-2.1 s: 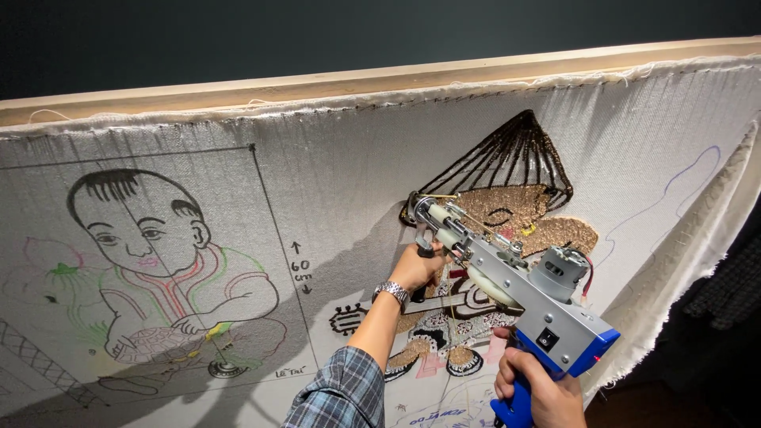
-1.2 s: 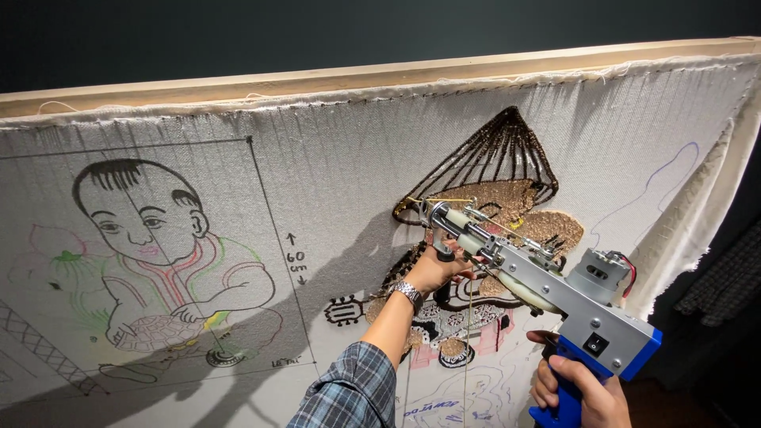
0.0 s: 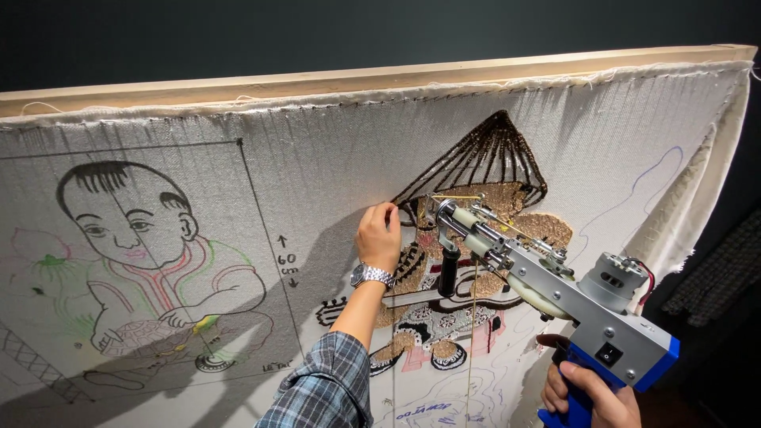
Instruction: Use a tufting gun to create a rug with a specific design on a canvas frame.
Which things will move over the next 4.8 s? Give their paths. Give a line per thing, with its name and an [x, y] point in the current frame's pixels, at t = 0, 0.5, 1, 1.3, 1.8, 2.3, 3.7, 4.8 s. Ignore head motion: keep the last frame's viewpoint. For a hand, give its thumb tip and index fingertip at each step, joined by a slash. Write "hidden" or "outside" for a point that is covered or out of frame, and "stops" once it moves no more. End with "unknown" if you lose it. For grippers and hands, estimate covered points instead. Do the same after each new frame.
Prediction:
blue and silver tufting gun: [574, 301] [573, 300] [572, 303] [569, 304] [566, 307] [562, 305] [557, 308] [550, 303]
left hand: [395, 210]/[391, 208] [398, 213]/[389, 208] [395, 205]/[391, 204] [388, 226]/[385, 226] [392, 214]/[386, 214] [398, 222]/[387, 222] [404, 233]/[399, 233] [411, 249]/[410, 244]
right hand: [567, 369]/[547, 340] [567, 367]/[549, 340] [567, 369]/[548, 341] [566, 370]/[549, 342] [563, 374]/[540, 348] [560, 371]/[542, 346] [555, 375]/[534, 351] [548, 365]/[529, 346]

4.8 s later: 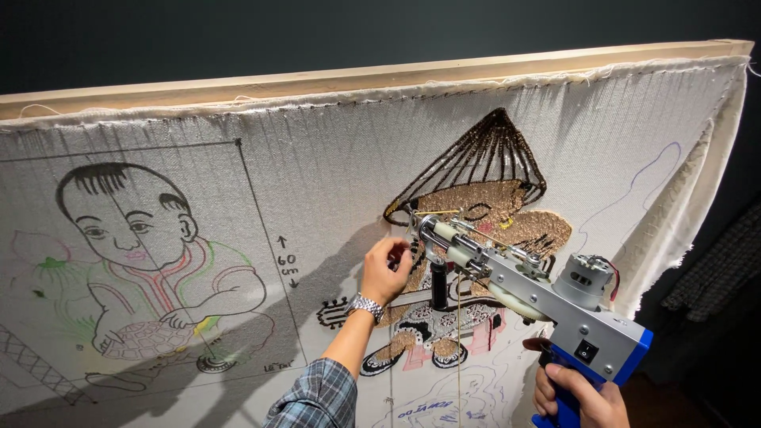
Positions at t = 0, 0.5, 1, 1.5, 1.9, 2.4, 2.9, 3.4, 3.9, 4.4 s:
blue and silver tufting gun: [552, 304] [542, 291] [538, 289] [539, 289] [540, 288] [534, 284] [493, 286] stops
left hand: [410, 252]/[409, 247] [449, 273]/[450, 264] [452, 273]/[457, 274] [448, 279]/[454, 280] [451, 278]/[453, 280] [449, 272]/[445, 272] [433, 255]/[425, 255] [421, 250]/[412, 262] stops
right hand: [551, 368]/[532, 348] [543, 352]/[531, 336] [541, 351]/[527, 335] [543, 350]/[528, 335] [544, 351]/[526, 335] [538, 344]/[518, 328] [486, 335]/[488, 331] [477, 335]/[473, 328] stops

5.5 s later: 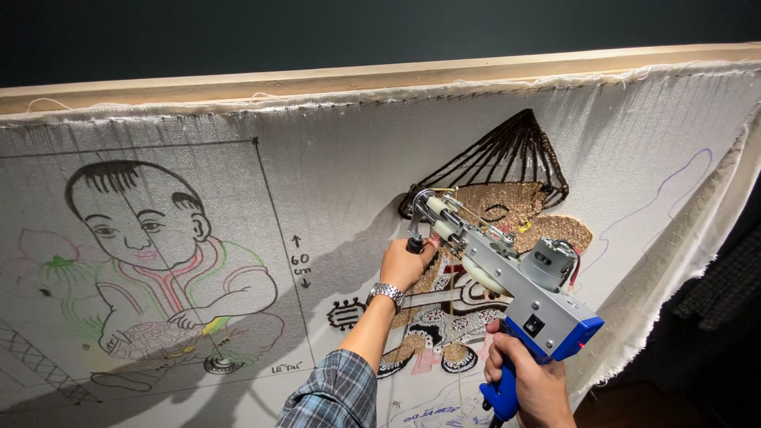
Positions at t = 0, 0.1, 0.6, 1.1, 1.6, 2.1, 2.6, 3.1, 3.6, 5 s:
blue and silver tufting gun: [515, 283] [514, 284] [554, 290] [567, 298] [555, 295] [541, 291] [513, 281] [511, 279] [516, 278] [565, 297]
left hand: [437, 242]/[429, 252] [438, 243]/[428, 255] [468, 262]/[461, 254] [479, 267]/[479, 271] [473, 273]/[467, 269] [466, 264]/[467, 266] [445, 251]/[444, 254] [441, 248]/[438, 258] [442, 245]/[442, 254] [478, 262]/[472, 264]
right hand: [498, 335]/[490, 326] [498, 337]/[491, 329] [552, 356]/[542, 345] [566, 362]/[556, 344] [556, 360]/[550, 344] [539, 348]/[538, 350] [500, 330]/[490, 320] [500, 334]/[491, 327] [503, 331]/[494, 322] [562, 362]/[540, 339]

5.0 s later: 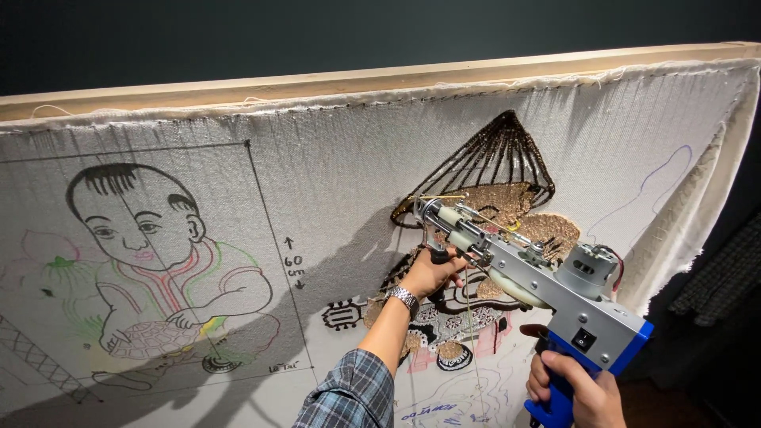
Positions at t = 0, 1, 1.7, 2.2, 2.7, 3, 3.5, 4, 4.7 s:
blue and silver tufting gun: [551, 291] [534, 286] [503, 288] [499, 285] [500, 282] [503, 281] [509, 283] [530, 285] [577, 296]
left hand: [466, 261]/[461, 262] [458, 269]/[463, 264] [445, 255]/[441, 259] [437, 256]/[433, 261] [437, 252]/[429, 255] [439, 250]/[436, 254] [442, 249]/[436, 254] [454, 256]/[444, 251] [470, 263]/[463, 249]
right hand: [548, 354]/[528, 333] [537, 347]/[518, 332] [503, 339]/[505, 339] [495, 338]/[488, 326] [492, 335]/[485, 325] [494, 334]/[489, 325] [497, 336]/[492, 326] [527, 346]/[518, 327] [575, 366]/[548, 334]

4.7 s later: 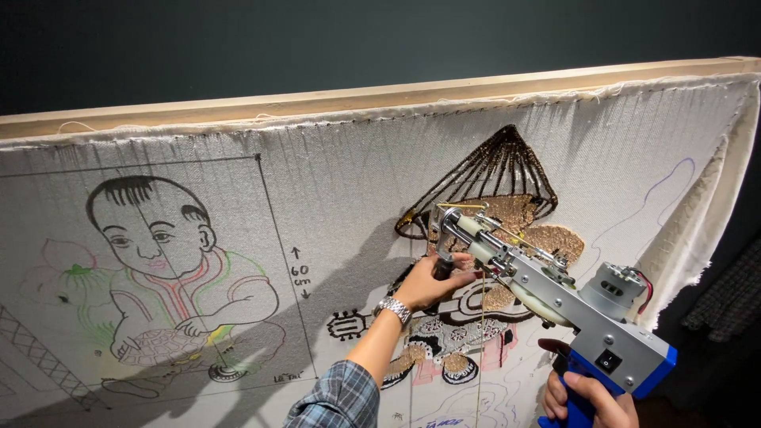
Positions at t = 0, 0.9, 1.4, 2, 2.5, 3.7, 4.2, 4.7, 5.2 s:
blue and silver tufting gun: [574, 309] [571, 316] [565, 316] [549, 306] [546, 302] [496, 297] [499, 295] stops
left hand: [468, 275]/[462, 262] [399, 228]/[396, 227] [401, 222]/[399, 221] [466, 287]/[457, 273] [459, 281]/[459, 280] [429, 258]/[425, 273] [426, 257]/[424, 269] [429, 253]/[427, 266] [430, 250]/[425, 267]
right hand: [573, 380]/[547, 347] [569, 382]/[557, 360] [565, 381]/[555, 358] [554, 372]/[538, 350] [549, 367]/[535, 348] [484, 348]/[479, 339] [485, 347]/[480, 337] [490, 348]/[485, 338] [491, 346]/[486, 337]

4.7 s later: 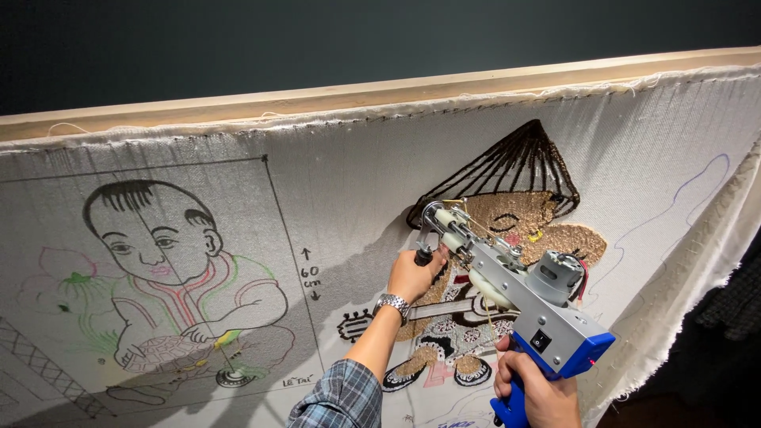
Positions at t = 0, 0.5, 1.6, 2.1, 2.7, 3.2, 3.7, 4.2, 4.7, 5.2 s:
blue and silver tufting gun: [522, 298] [522, 298] [582, 313] [564, 305] [522, 300] [519, 299] [517, 296] [521, 296] [523, 297] [552, 299]
left hand: [442, 252]/[439, 265] [443, 250]/[438, 267] [491, 282]/[489, 281] [481, 282]/[483, 283] [460, 266]/[459, 270] [450, 263]/[448, 266] [448, 262]/[449, 265] [450, 258]/[450, 263] [450, 255]/[451, 261] [471, 269]/[464, 263]
right hand: [508, 355]/[502, 343] [510, 353]/[503, 343] [585, 381]/[574, 357] [569, 372]/[550, 348] [516, 355]/[518, 349] [505, 355]/[500, 343] [504, 352]/[498, 341] [508, 352]/[501, 342] [508, 351]/[502, 341] [547, 364]/[533, 340]

